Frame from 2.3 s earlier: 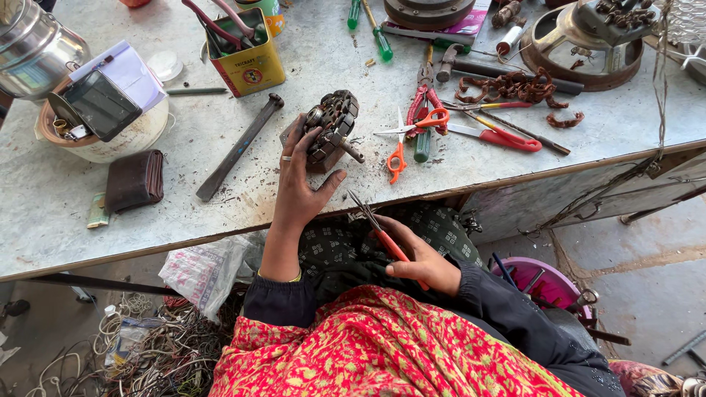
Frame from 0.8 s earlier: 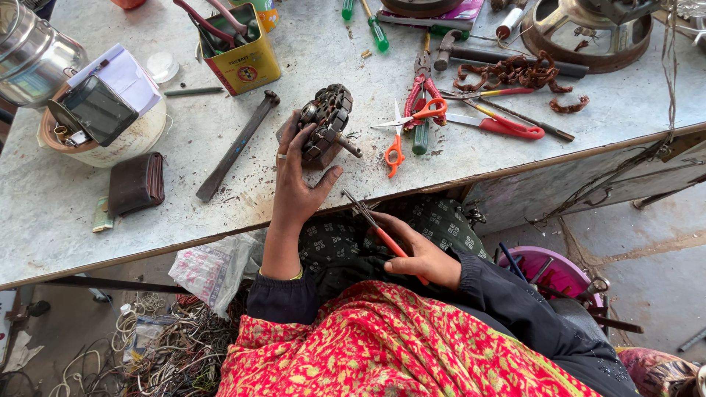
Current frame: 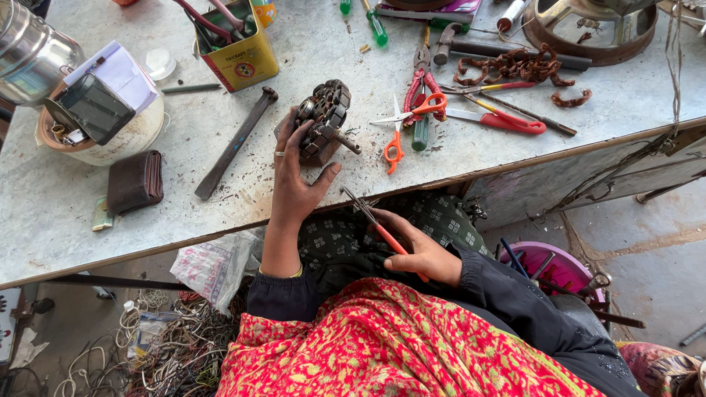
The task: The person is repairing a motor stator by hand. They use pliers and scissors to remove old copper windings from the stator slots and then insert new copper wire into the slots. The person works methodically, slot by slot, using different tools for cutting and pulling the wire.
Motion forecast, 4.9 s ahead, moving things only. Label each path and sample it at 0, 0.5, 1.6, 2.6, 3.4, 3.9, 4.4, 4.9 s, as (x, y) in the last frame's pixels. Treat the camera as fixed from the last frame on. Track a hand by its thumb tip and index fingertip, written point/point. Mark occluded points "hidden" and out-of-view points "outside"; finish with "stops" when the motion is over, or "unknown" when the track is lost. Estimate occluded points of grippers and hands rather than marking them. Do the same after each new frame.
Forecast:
round dark motor stator: (323, 116) (326, 116) (308, 119) (312, 122) (349, 116) (355, 129) (355, 127) (349, 118)
red-handled pliers: (379, 228) (399, 202) (379, 146) (405, 163) (407, 188) (402, 205) (391, 204) (388, 192)
left hand: (341, 165)/(309, 123) (342, 160)/(313, 121) (319, 153)/(309, 128) (330, 159)/(316, 137) (345, 81)/(340, 87) (363, 81)/(357, 92) (368, 73)/(344, 100) (345, 65)/(349, 92)
right hand: (386, 266)/(373, 210) (409, 241)/(395, 186) (384, 164)/(383, 146) (410, 195)/(408, 180) (404, 213)/(408, 177) (397, 225)/(403, 206) (398, 235)/(386, 226) (388, 224)/(379, 208)

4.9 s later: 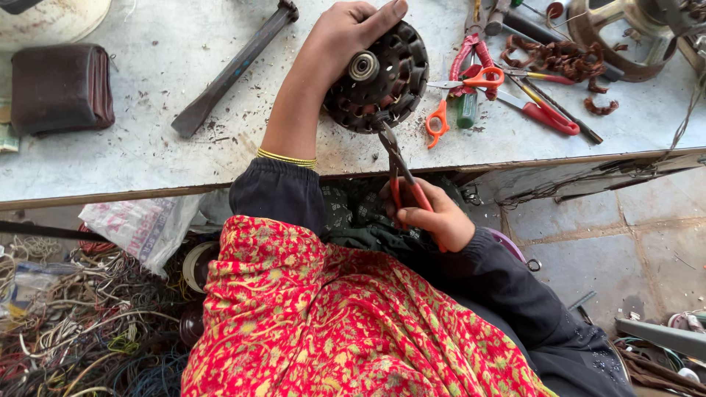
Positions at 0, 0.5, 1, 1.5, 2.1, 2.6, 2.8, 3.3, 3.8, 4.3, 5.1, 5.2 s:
round dark motor stator: (377, 77) (375, 73) (374, 69) (374, 58) (369, 56) (374, 65) (378, 65) (376, 60) (374, 63) (369, 54) (380, 58) (377, 58)
red-handled pliers: (404, 176) (393, 187) (418, 194) (558, 53) hidden hidden hidden hidden hidden hidden hidden hidden
yellow and red needle-nose pliers: (529, 82) (529, 82) (529, 82) (529, 82) (529, 82) (529, 82) (529, 82) (529, 82) (529, 82) (529, 82) (538, 68) (534, 72)
orange-handled scissors: (453, 92) (453, 92) (453, 92) (453, 92) (453, 92) (453, 92) (453, 92) (453, 92) (447, 95) (460, 79) (444, 86) (444, 86)
left hand: (401, 7)/(381, 43) (398, 7)/(383, 38) (391, 1)/(378, 33) outside/(372, 11) outside/(364, 4) outside/(362, 7) outside/(362, 7) outside/(363, 4) outside/(363, 7) outside/(378, 12) (393, 7)/(391, 13) (394, 7)/(390, 11)
right hand: (400, 214)/(386, 192) (387, 223)/(379, 189) (416, 236)/(406, 184) (531, 110)/(521, 97) outside outside outside outside (441, 122)/(484, 72) (444, 103)/(486, 62) (539, 84)/(542, 82) (540, 91)/(543, 89)

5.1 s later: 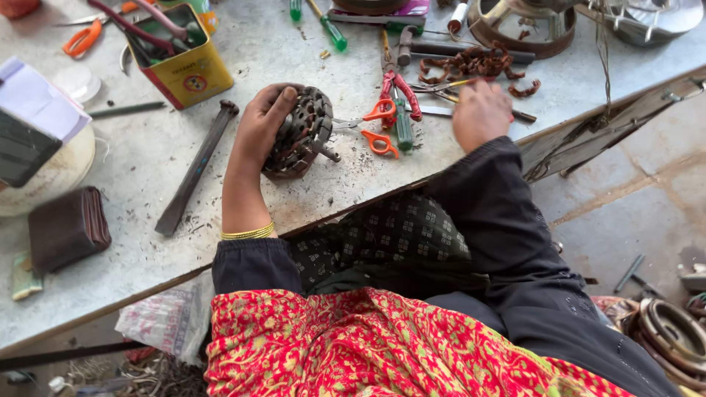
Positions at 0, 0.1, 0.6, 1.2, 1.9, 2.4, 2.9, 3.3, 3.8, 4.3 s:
yellow and red needle-nose pliers: (452, 90) (450, 94) (442, 127) (338, 190) (360, 151) (321, 148) (340, 145) (331, 128) (339, 126) (332, 110)
left hand: (292, 92)/(299, 93) (291, 93)/(298, 92) (287, 98)/(291, 93) (286, 103)/(292, 96) (295, 101)/(295, 93) (296, 96)/(298, 89) (280, 86)/(293, 88) (276, 85)/(291, 90) (265, 91)/(286, 104) (314, 137)/(313, 102)
right hand: (457, 103)/(460, 100) (461, 108)/(465, 105) (481, 118)/(466, 117) (381, 203)/(352, 184) (382, 160)/(387, 140) (338, 168)/(357, 136) (355, 161)/(365, 122) (350, 148)/(362, 108) (360, 139)/(360, 109) (356, 132)/(356, 101)

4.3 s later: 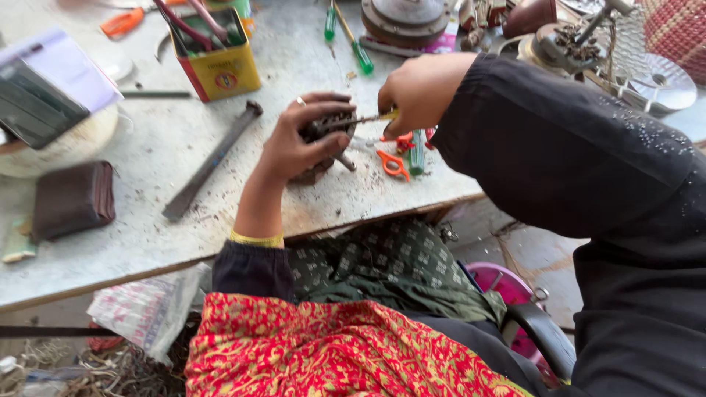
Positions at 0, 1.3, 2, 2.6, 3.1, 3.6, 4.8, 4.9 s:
yellow and red needle-nose pliers: (375, 118) (395, 106) (396, 108) (394, 106) (400, 106) stops
hammer with dark handle: hidden (484, 91) (500, 24) outside outside outside outside hidden
left hand: (348, 140)/(351, 108) (344, 123)/(354, 114) stops
right hand: (388, 142)/(390, 114) (518, 90)/(512, 80) (549, 29)/(562, 32) unknown

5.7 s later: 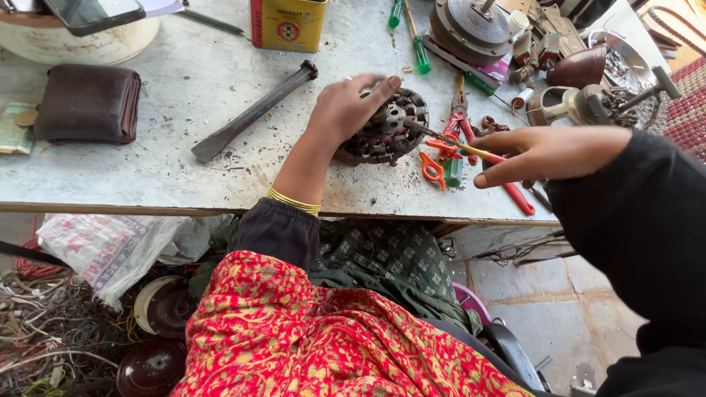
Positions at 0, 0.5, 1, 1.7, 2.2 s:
yellow and red needle-nose pliers: (463, 147) (466, 161) (463, 166) (456, 179) (458, 180)
left hand: (397, 80)/(385, 78) (406, 90)/(396, 87) (405, 92)/(401, 79) stops
right hand: (484, 175)/(471, 172) (476, 187)/(473, 187) (464, 196)/(478, 199) (446, 198)/(468, 205) (452, 201)/(467, 209)

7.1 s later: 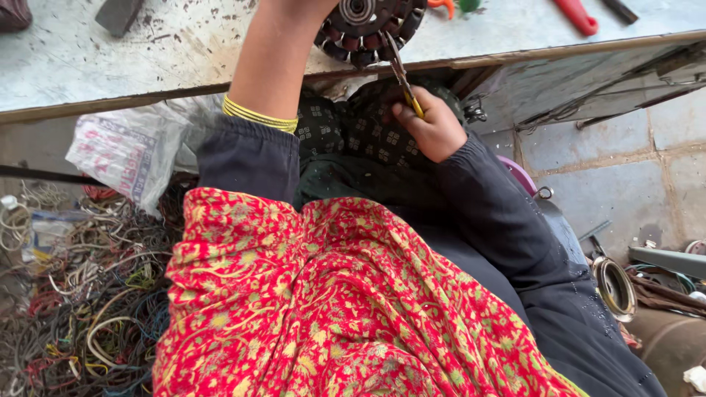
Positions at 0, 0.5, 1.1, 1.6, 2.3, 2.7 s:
yellow and red needle-nose pliers: (408, 93) (394, 87) (385, 101) (373, 105) stops
right hand: (395, 107)/(389, 102) (379, 98)/(382, 103) (369, 111)/(384, 117) (366, 120)/(372, 111) stops

